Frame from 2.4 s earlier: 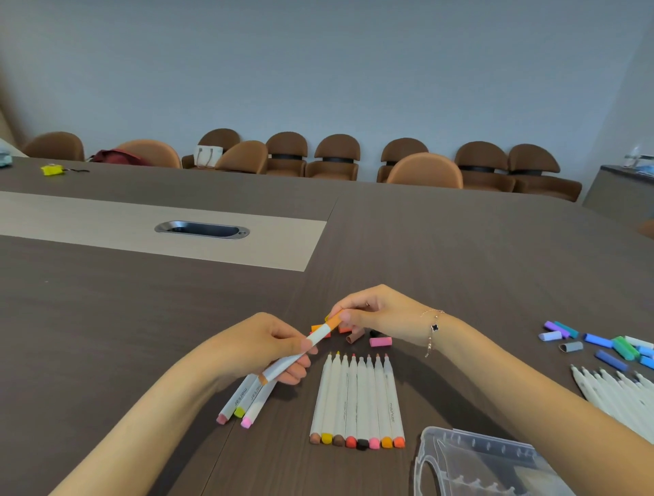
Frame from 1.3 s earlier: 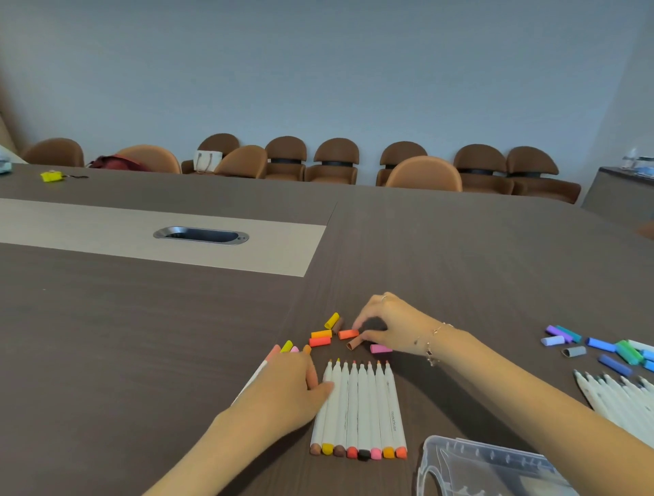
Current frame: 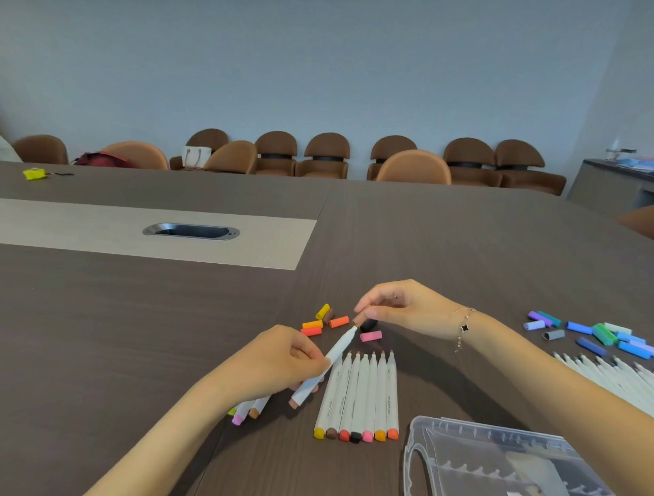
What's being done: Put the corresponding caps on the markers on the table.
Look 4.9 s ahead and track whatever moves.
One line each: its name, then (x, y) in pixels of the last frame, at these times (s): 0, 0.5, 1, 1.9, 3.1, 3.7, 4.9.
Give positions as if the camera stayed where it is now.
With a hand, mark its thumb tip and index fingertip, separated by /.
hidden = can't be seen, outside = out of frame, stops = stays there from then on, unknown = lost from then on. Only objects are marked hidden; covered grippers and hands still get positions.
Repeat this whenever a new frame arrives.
light brown marker: (324, 367) (324, 367) (318, 374) (297, 361) stops
light brown cap: (361, 318) (359, 326) (346, 330) (315, 338) stops
yellow marker: (329, 397) (329, 397) (329, 397) (332, 395) (320, 351) (324, 356) (305, 393)
yellow cap: (323, 311) (323, 311) (323, 311) (323, 311) (337, 302) (363, 321) (314, 352)
left hand: (331, 359)/(332, 367) (331, 355)/(333, 360) (331, 354)/(338, 365) (340, 384)/(329, 395) (323, 347)/(316, 361) (328, 354)/(321, 368) (332, 375)/(297, 394)
right hand: (362, 308)/(354, 312) (358, 315)/(351, 321) (344, 321)/(333, 327) (307, 316)/(303, 315) (339, 296)/(335, 296) (364, 314)/(361, 314) (375, 311)/(365, 313)

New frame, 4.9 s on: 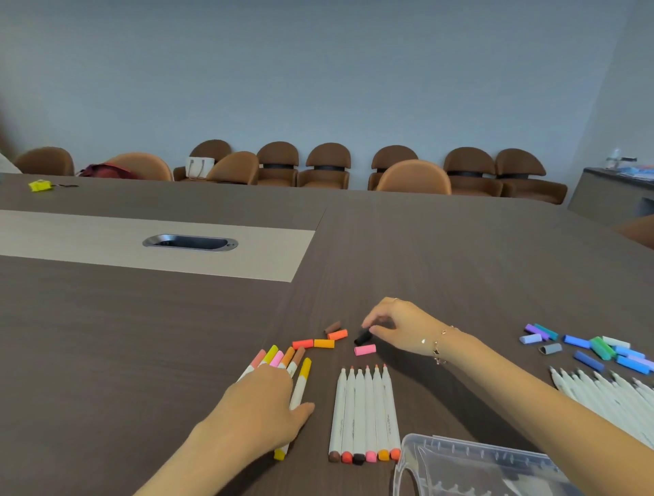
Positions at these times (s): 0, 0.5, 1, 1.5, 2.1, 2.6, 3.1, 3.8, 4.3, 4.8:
yellow marker: (292, 411) (284, 423) stops
dark brown marker: (339, 414) (335, 406) (320, 369) (324, 370) (315, 390) (297, 418) stops
dark brown cap: (333, 327) (332, 328) (355, 317) (349, 327) (331, 356) (314, 360) stops
red marker: (348, 414) (348, 414) (348, 414) (348, 414) (348, 414) (348, 414) (341, 408) (310, 377) (321, 356) (327, 360)
red cap: (302, 344) (302, 344) (302, 344) (302, 344) (302, 344) (302, 344) (302, 344) (327, 332) (359, 319) (360, 325)
left hand: (323, 390)/(287, 411) (339, 408)/(329, 409) (325, 370)/(325, 378) (330, 363)/(331, 375) (328, 386)/(312, 404) (369, 409)/(341, 415) (351, 412)/(336, 429) (304, 386)/(291, 395) (324, 361)/(318, 365) (327, 367)/(324, 367)
right hand: (369, 324)/(360, 326) (334, 321)/(330, 319) (357, 304)/(345, 303) (352, 313)/(340, 312) (348, 315)/(337, 297) (372, 322)/(358, 322) (309, 328)/(303, 325) (328, 329)/(319, 325) (361, 311)/(352, 311) (363, 321)/(352, 314)

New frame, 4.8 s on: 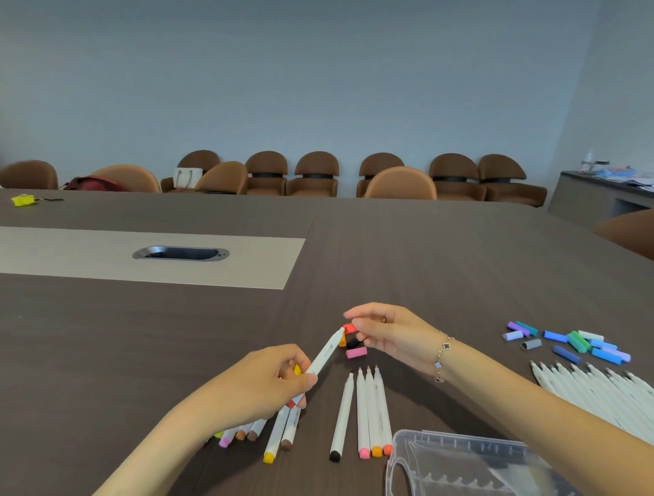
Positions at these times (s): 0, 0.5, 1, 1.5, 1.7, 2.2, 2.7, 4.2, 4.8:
red marker: (320, 362) (323, 364) (323, 368) (323, 359) (320, 390) hidden hidden (312, 390) (312, 390)
red cap: (350, 327) (353, 325) (355, 323) (345, 326) (335, 353) (317, 367) stops
black marker: (342, 417) (342, 417) (342, 417) (342, 417) (342, 417) (342, 417) (345, 387) (341, 389) (327, 412)
black cap: (354, 343) (354, 343) (354, 343) (354, 343) (353, 342) (352, 339) (379, 323) (355, 341) (332, 372)
left hand: (320, 369)/(317, 370) (323, 371)/(320, 373) (324, 375)/(323, 378) (319, 359)/(329, 382) (328, 401)/(307, 421) (351, 386)/(324, 402) (344, 402)/(338, 408) (349, 376)/(347, 407) (347, 379)/(316, 402)
right hand: (354, 324)/(343, 318) (357, 316)/(348, 318) (359, 312)/(350, 316) (343, 316)/(338, 322) (336, 327)/(330, 332) (357, 338)/(349, 332) (373, 316)/(367, 315) (356, 326)/(352, 340) (377, 327)/(369, 327)

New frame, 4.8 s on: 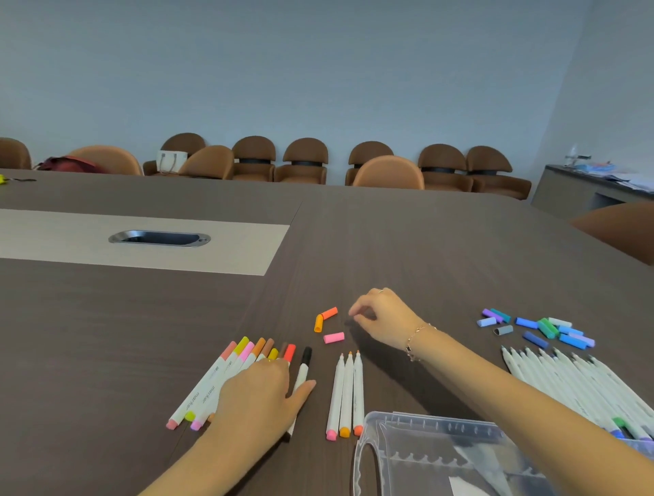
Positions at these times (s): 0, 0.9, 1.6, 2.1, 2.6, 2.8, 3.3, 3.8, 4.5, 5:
black marker: (296, 394) (297, 420) stops
pink marker: (336, 397) (325, 364) (339, 365) (322, 378) (313, 414) stops
pink cap: (334, 337) (368, 332) (367, 339) (329, 342) (309, 352) stops
orange marker: (347, 395) (347, 395) (347, 395) (347, 395) (349, 391) (350, 390) (342, 359) (347, 363) (349, 366) (326, 403)
orange cap: (319, 323) (319, 323) (319, 323) (319, 323) (321, 317) (363, 322) (394, 332) (387, 338) (368, 336) (352, 349)
coral marker: (359, 394) (359, 394) (359, 394) (359, 394) (359, 394) (359, 394) (359, 394) (359, 394) (359, 394) (371, 380)
left hand: (321, 363)/(289, 385) (329, 363)/(311, 373) (335, 360)/(338, 370) (338, 376)/(309, 397) (365, 392)/(342, 393) (353, 392)/(341, 388) (338, 361)/(326, 366) (340, 364)/(330, 377) (357, 367)/(348, 363) (374, 386)/(358, 388)
right hand: (354, 313)/(347, 313) (365, 331)/(360, 329) (366, 336)/(356, 335) (351, 302)/(342, 303) (323, 314)/(317, 312) (361, 320)/(351, 320) (394, 328)/(385, 329) (387, 332)/(380, 334) (369, 328)/(360, 330) (333, 311)/(320, 305)

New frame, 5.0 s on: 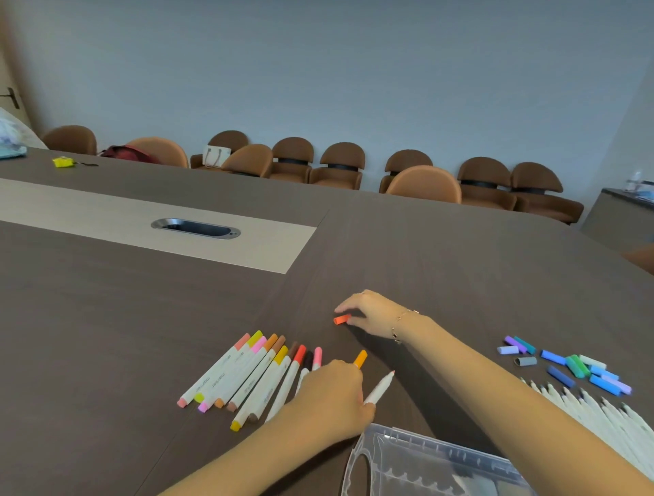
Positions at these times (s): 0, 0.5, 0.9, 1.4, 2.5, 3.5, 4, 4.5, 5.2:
coral marker: (377, 392) (371, 361) (391, 360) (393, 367) (357, 383) (361, 391) stops
coral cap: (341, 319) (426, 309) (440, 333) (426, 343) (368, 359) (376, 358) stops
light blue marker: hidden hidden hidden hidden (537, 423) (537, 423) (544, 424) (552, 410) (567, 409)
light blue cap: hidden hidden hidden hidden (605, 373) (605, 373) (605, 373) (605, 373) (594, 348)
left hand: (377, 398)/(361, 397) (360, 370)/(345, 379) (380, 363)/(382, 364) (386, 370)/(387, 372) (373, 370)/(351, 379) (534, 399)/(521, 406) (549, 434)/(548, 446) (551, 423)/(550, 439) (549, 411)/(545, 421)
right hand: (347, 317)/(335, 310) (423, 310)/(416, 310) (443, 332)/(434, 332) (428, 341)/(416, 339) outside (640, 420)/outside outside/(653, 408) (607, 358)/(598, 359) (591, 348)/(589, 348)

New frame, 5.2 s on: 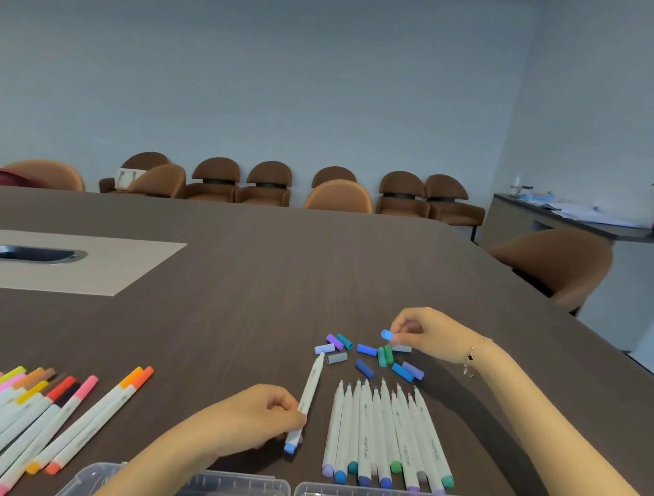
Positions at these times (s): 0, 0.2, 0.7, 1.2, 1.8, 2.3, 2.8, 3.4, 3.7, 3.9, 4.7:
light blue marker: (306, 404) (317, 407) (321, 407) (318, 394) (305, 420) (289, 451) (289, 451) (289, 451) (289, 451) (289, 451) hidden
light blue cap: (388, 335) (367, 332) (359, 342) (348, 351) (319, 376) stops
lavender marker: (334, 428) (334, 428) (334, 428) (334, 428) (334, 428) (337, 426) (332, 400) (326, 404) (325, 403) (328, 397) (317, 423)
lavender cap: (413, 370) (413, 370) (413, 370) (413, 370) (413, 370) (413, 371) (397, 344) (353, 347) (350, 353) (352, 353) (328, 381)
left hand: (311, 409)/(307, 420) (319, 419)/(318, 427) (322, 419)/(321, 426) (320, 385)/(321, 415) (323, 394)/(299, 401) (344, 416)/(328, 417) (335, 391)/(331, 410) (331, 397)/(330, 412) (334, 394)/(335, 410) (336, 386)/(341, 401) (337, 395)/(321, 391)
right hand: (388, 336)/(388, 336) (370, 327)/(361, 333) (358, 336)/(349, 344) (346, 342)/(336, 349) (407, 340)/(403, 344) (401, 361)/(406, 368) (387, 334)/(377, 335) (356, 339)/(346, 335) (350, 344)/(340, 340) (350, 340)/(342, 338) (392, 334)/(382, 335)

